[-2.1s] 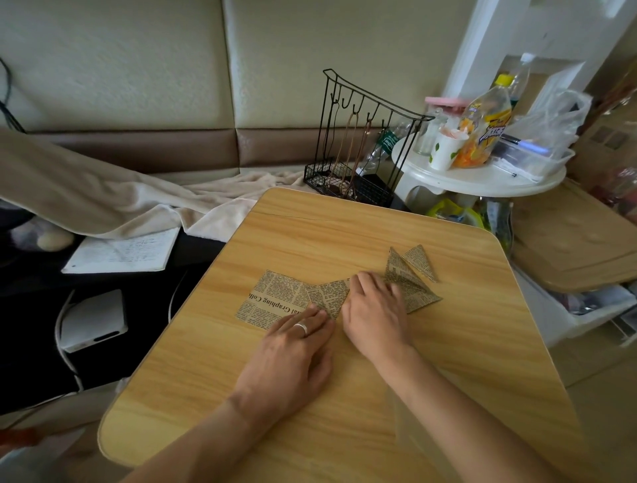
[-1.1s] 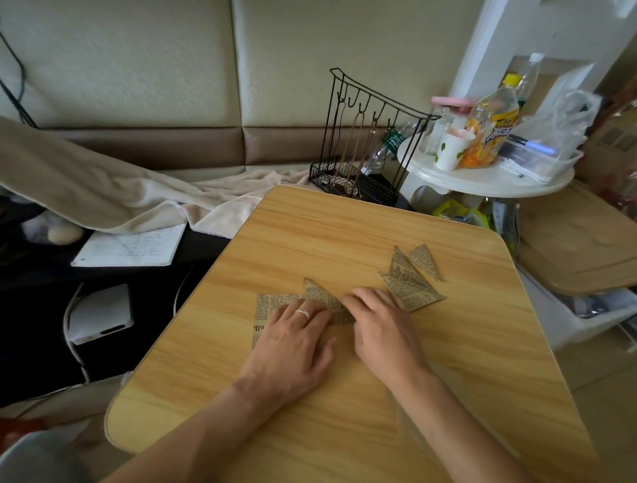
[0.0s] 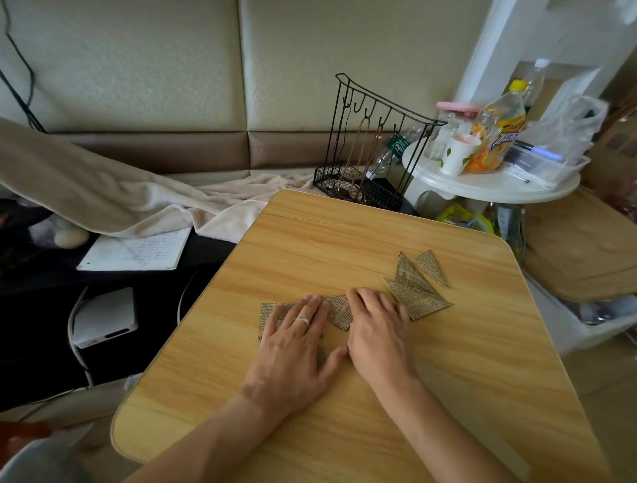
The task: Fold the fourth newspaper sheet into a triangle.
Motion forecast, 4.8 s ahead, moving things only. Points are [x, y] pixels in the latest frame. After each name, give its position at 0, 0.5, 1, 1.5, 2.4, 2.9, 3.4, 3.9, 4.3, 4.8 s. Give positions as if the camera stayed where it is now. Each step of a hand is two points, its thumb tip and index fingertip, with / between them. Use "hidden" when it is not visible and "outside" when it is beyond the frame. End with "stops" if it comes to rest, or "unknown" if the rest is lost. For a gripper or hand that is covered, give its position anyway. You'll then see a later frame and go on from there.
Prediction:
folded newspaper triangle: [337, 310] [340, 309] [339, 308] [336, 307] [336, 308] [342, 313] [351, 318] [362, 309] [367, 303] [411, 297]
left hand: [344, 345]/[327, 299] [343, 345]/[326, 301] [341, 345]/[323, 301] [323, 340]/[305, 315] [319, 337]/[300, 309] [328, 327]/[321, 296] [341, 314]/[329, 290] [350, 312]/[345, 290] [352, 297]/[344, 292] [403, 343]/[404, 307]
right hand: [356, 325]/[353, 291] [361, 319]/[358, 294] [354, 314]/[354, 301] [354, 319]/[352, 298] [357, 319]/[360, 305] [350, 317]/[365, 307] [357, 331]/[364, 319] [364, 332]/[368, 325] [378, 307]/[376, 310] [430, 293]/[428, 290]

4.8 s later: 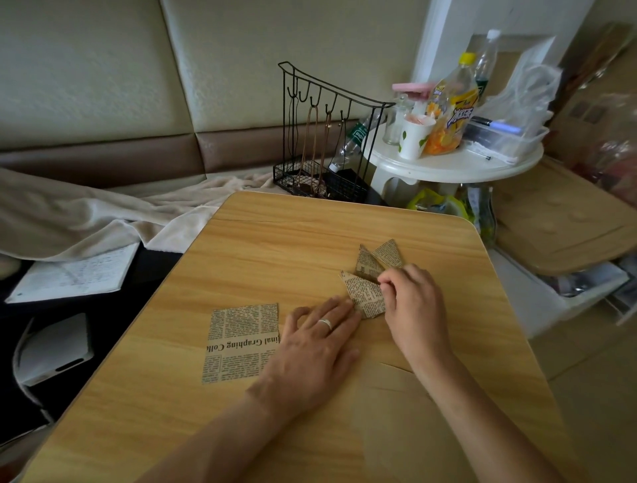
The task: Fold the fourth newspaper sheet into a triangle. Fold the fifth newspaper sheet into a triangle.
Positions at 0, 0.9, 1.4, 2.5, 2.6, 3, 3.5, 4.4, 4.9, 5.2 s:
newspaper sheet with bold headline: [243, 343] [242, 334] [281, 318] [292, 321] [294, 319] [291, 320] [295, 322] [297, 301] [303, 309] [301, 311]
left hand: [358, 347]/[361, 306] [284, 338]/[285, 306] [282, 347]/[281, 337] [286, 329]/[270, 336] [287, 325]/[269, 335] [282, 327]/[267, 334] [289, 327]/[282, 323] [279, 313]/[270, 321] [290, 326]/[274, 319] [287, 332]/[276, 316]
right hand: [388, 288]/[385, 285] [309, 345]/[298, 329] [312, 358]/[304, 340] [316, 318]/[318, 323] [320, 319]/[322, 325] [317, 319]/[320, 310] [317, 322]/[316, 328] [319, 315]/[319, 310] [314, 319]/[320, 325] [314, 318]/[322, 314]

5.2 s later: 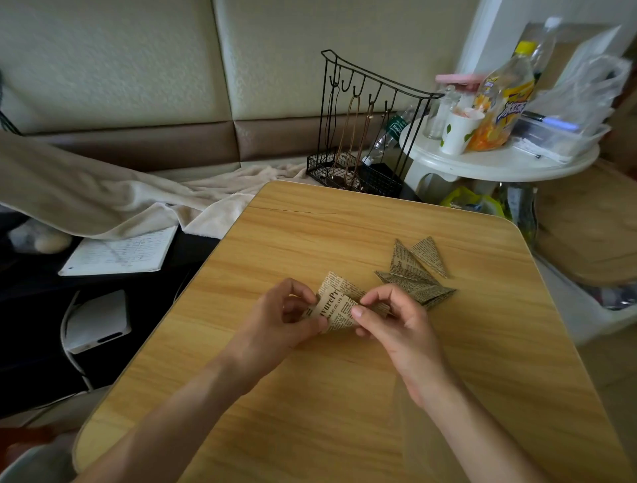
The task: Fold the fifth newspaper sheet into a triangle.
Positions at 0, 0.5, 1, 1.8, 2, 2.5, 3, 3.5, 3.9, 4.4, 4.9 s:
newspaper sheet with bold headline: [336, 303] [332, 317] [341, 326] [322, 299] [318, 305] [344, 340] [341, 346] [336, 342] [344, 334] [346, 324] [342, 322]
left hand: [327, 322]/[315, 306] [331, 312]/[328, 316] [333, 313]/[331, 306] [326, 309]/[313, 295] [330, 313]/[304, 286] [337, 316]/[342, 319] [337, 306]/[335, 307] [323, 300]/[325, 310] [330, 307]/[328, 315] [318, 295]/[319, 299] [312, 290]/[312, 296]
right hand: [353, 311]/[362, 307] [341, 319]/[353, 290] [346, 310]/[346, 310] [331, 327]/[341, 306] [348, 313]/[350, 305] [348, 312]/[354, 291] [336, 310]/[334, 319] [320, 343]/[330, 329] [334, 314]/[337, 317] [346, 303]/[346, 312] [350, 303]/[346, 312]

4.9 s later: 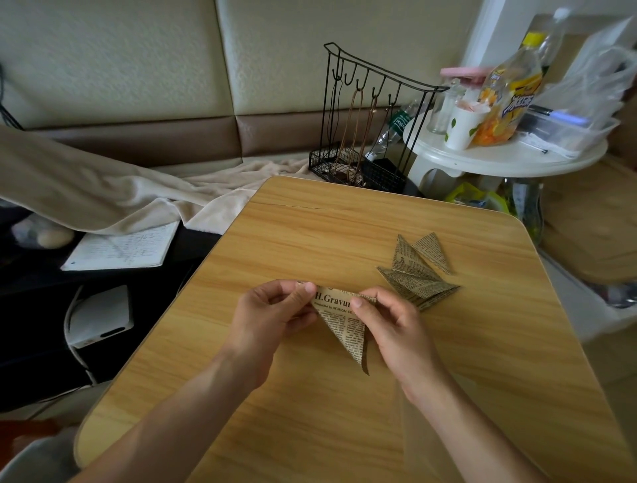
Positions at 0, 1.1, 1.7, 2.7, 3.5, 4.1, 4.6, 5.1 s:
left hand: [313, 286]/[314, 292] [310, 292]/[312, 289] [303, 293]/[310, 294] [315, 300]/[318, 300] [308, 292]/[314, 295] [321, 296]/[327, 300] [310, 285]/[326, 297] [318, 293]/[323, 298]

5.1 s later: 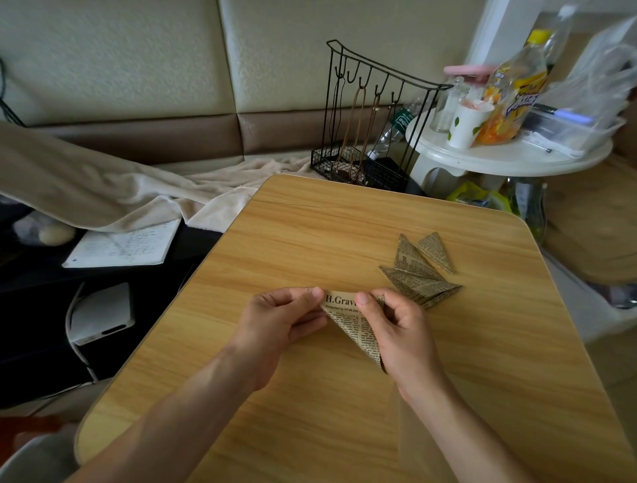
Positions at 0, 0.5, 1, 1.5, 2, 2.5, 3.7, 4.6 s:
newspaper sheet with bold headline: [354, 318] [354, 317] [355, 318] [354, 315] [353, 325] [356, 325] [350, 329] [343, 297]
left hand: [319, 292]/[325, 297] [312, 289]/[323, 294] [322, 295]/[327, 297] [313, 288]/[326, 294] [333, 308]/[336, 304] [333, 306]/[340, 294] [331, 318]/[335, 314] [325, 308]/[325, 309]
right hand: [360, 293]/[355, 309] [358, 292]/[356, 310] [359, 287]/[365, 314] [366, 285]/[364, 311] [357, 293]/[370, 325] [358, 290]/[362, 313] [348, 300]/[354, 320] [366, 285]/[363, 289]

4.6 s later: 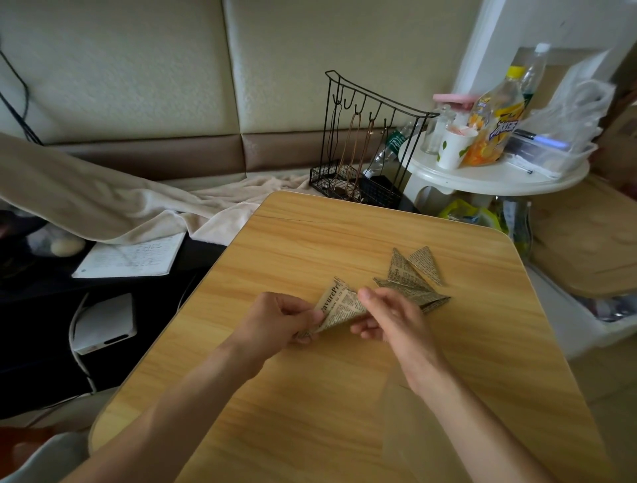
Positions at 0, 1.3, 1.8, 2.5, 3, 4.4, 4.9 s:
newspaper sheet with bold headline: [339, 306] [354, 293] [355, 292] [345, 295] [344, 294] [343, 303] [348, 317]
left hand: [323, 315]/[323, 317] [335, 307]/[335, 308] [333, 308]/[333, 308] [340, 312]/[340, 307] [337, 315]/[337, 308] [328, 319]/[329, 316] [315, 308]/[320, 305]
right hand: [360, 294]/[358, 298] [347, 313]/[349, 302] [341, 318]/[345, 305] [351, 308]/[355, 304] [371, 295]/[362, 311] [363, 298]/[366, 298] [354, 305]/[354, 314]

